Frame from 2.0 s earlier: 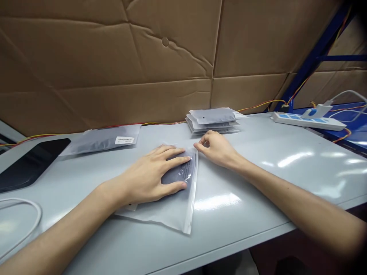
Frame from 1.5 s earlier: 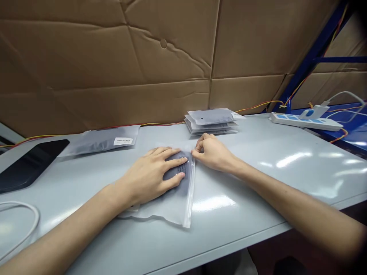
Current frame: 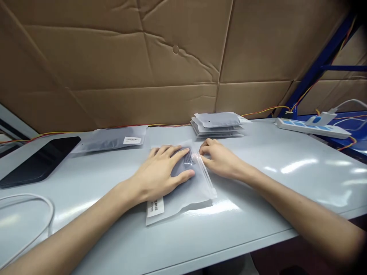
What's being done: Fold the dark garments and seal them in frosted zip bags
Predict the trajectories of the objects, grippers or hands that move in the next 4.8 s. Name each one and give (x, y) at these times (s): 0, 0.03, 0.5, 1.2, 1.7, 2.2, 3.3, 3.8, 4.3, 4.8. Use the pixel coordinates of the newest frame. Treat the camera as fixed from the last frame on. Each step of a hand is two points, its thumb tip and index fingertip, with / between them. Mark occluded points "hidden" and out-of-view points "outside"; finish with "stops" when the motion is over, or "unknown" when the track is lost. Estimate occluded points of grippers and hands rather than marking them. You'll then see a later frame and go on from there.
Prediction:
frosted zip bag: (175, 185) (175, 185) (176, 183) (171, 183) (156, 181) (144, 180) (129, 194) stops
navy blue garment: (178, 174) (178, 174) (181, 172) (212, 155) (206, 157) (207, 156) (203, 157) (198, 157) (186, 161) (186, 161)
left hand: (193, 171)/(190, 150) (193, 171)/(189, 150) (192, 169)/(188, 144) (184, 171)/(180, 149) (177, 164)/(181, 160) (178, 157)/(174, 155) (196, 167)/(190, 162) (166, 151)/(166, 128) (143, 155)/(145, 139) (158, 157)/(160, 156)
right hand: (195, 157)/(199, 162) (194, 158)/(199, 164) (196, 163)/(203, 165) (225, 142)/(226, 140) (199, 151)/(203, 149) (206, 151)/(207, 152) (220, 150)/(220, 151) (222, 150)/(222, 150) (224, 151)/(223, 152) (227, 152)/(226, 153)

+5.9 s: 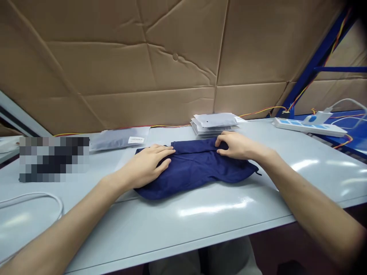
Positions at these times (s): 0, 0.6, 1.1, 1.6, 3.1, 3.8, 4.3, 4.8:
navy blue garment: (192, 167) (188, 181) (186, 191) (186, 191) (185, 191) (185, 190) (182, 194) (184, 175)
left hand: (170, 160)/(176, 153) (171, 163)/(171, 159) (162, 146)/(164, 142) (172, 164)/(171, 157) (172, 165)/(171, 153) (167, 147)/(168, 142) (166, 151)/(169, 150) (172, 154)/(173, 151)
right hand: (219, 151)/(217, 148) (219, 155)/(218, 158) (220, 135)/(216, 133) (212, 150)/(212, 149) (211, 150)/(211, 147) (217, 142)/(216, 141) (215, 139)/(223, 151) (214, 141)/(222, 149)

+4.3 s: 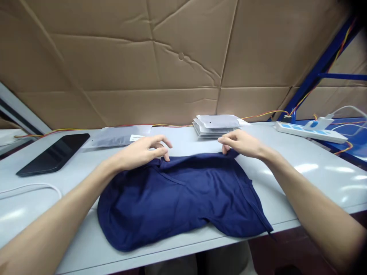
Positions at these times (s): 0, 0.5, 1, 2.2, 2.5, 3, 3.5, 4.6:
navy blue garment: (183, 195) (185, 176) (187, 167) (187, 166) (186, 166) (187, 159) (184, 157) (183, 158)
left hand: (169, 150)/(171, 150) (174, 154)/(175, 150) (175, 157)/(176, 152) (176, 154)/(177, 151) (145, 187)/(148, 185) (139, 162)/(134, 166) (161, 152)/(157, 151) (153, 154)/(156, 153)
right hand: (218, 140)/(226, 152) (217, 142)/(224, 151) (220, 141)/(228, 152) (221, 140)/(221, 145) (238, 177)/(231, 166) (238, 145)/(237, 147) (213, 147)/(214, 148) (218, 150)/(215, 150)

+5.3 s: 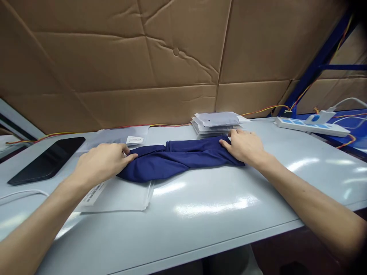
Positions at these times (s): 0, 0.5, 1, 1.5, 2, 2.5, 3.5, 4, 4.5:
frosted zip bag: (119, 189) (119, 189) (119, 189) (119, 189) (119, 189) (119, 189) (108, 180) (132, 176) (153, 160)
navy blue garment: (181, 158) (180, 158) (174, 158) (194, 157) (195, 157) (198, 157) (182, 161) (200, 167) (207, 168)
left hand: (137, 154)/(128, 157) (134, 145)/(129, 147) (130, 130)/(126, 133) (170, 154)/(175, 149) (178, 166)/(176, 149) (171, 162)/(171, 148) (154, 142)/(156, 154) (168, 164)/(160, 160) (168, 165)/(174, 156)
right hand: (221, 139)/(231, 138) (220, 139)/(226, 137) (214, 143)/(215, 138) (211, 143)/(212, 138) (215, 145)/(215, 138) (220, 135)/(222, 129) (169, 141)/(175, 144) (205, 156)/(204, 157) (205, 151)/(200, 148)

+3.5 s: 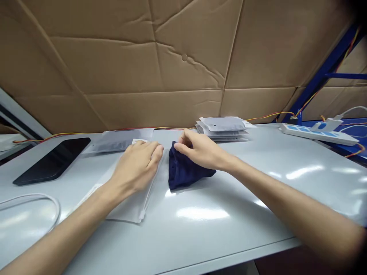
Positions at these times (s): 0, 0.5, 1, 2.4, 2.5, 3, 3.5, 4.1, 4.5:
frosted zip bag: (119, 187) (140, 182) (161, 165) (165, 165) (165, 165) (182, 148) (179, 146) (179, 150) (183, 153)
navy blue garment: (188, 167) (206, 173) (213, 174) (191, 188) (191, 188) (194, 173) (187, 165) (183, 162) (182, 159)
left hand: (161, 146)/(161, 158) (174, 169)/(165, 165) (173, 170)/(178, 161) (182, 158)/(176, 164) (181, 156)/(176, 161) (173, 161)/(171, 165) (172, 159)/(173, 162) (178, 169)/(167, 160) (172, 167)/(165, 162)
right hand: (176, 146)/(181, 149) (211, 163)/(210, 163) (211, 157)/(206, 153) (191, 174)/(193, 186) (191, 176)/(192, 186) (197, 172)/(182, 164) (185, 163)/(174, 154) (199, 166)/(195, 146) (199, 163)/(196, 147)

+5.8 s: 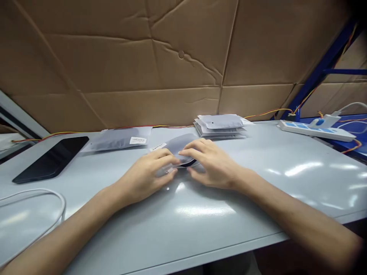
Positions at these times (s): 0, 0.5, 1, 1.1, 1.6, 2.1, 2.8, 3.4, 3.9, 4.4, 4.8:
frosted zip bag: (179, 150) (180, 150) (179, 150) (179, 149) (178, 150) (178, 149) (179, 148) (181, 150) (174, 153) (156, 173) (149, 179)
navy blue garment: (181, 150) (181, 150) (180, 150) (181, 149) (179, 149) (179, 149) (180, 148) (182, 149) (175, 152) (157, 169) (147, 174)
left hand: (174, 170)/(181, 166) (178, 170)/(173, 170) (173, 164)/(172, 168) (173, 166)/(172, 169) (173, 168)/(172, 175) (169, 165)/(170, 174) (166, 164)/(167, 175) (167, 169)/(169, 179) (173, 172)/(172, 184) (168, 150)/(174, 156) (188, 148)/(183, 155)
right hand: (190, 168)/(180, 157) (186, 169)/(179, 162) (184, 170)/(182, 165) (183, 169)/(182, 166) (180, 169)/(181, 169) (196, 153)/(197, 160) (207, 142)/(207, 148) (208, 141)/(206, 146) (199, 150)/(198, 156) (191, 160)/(187, 165) (187, 166)/(186, 174)

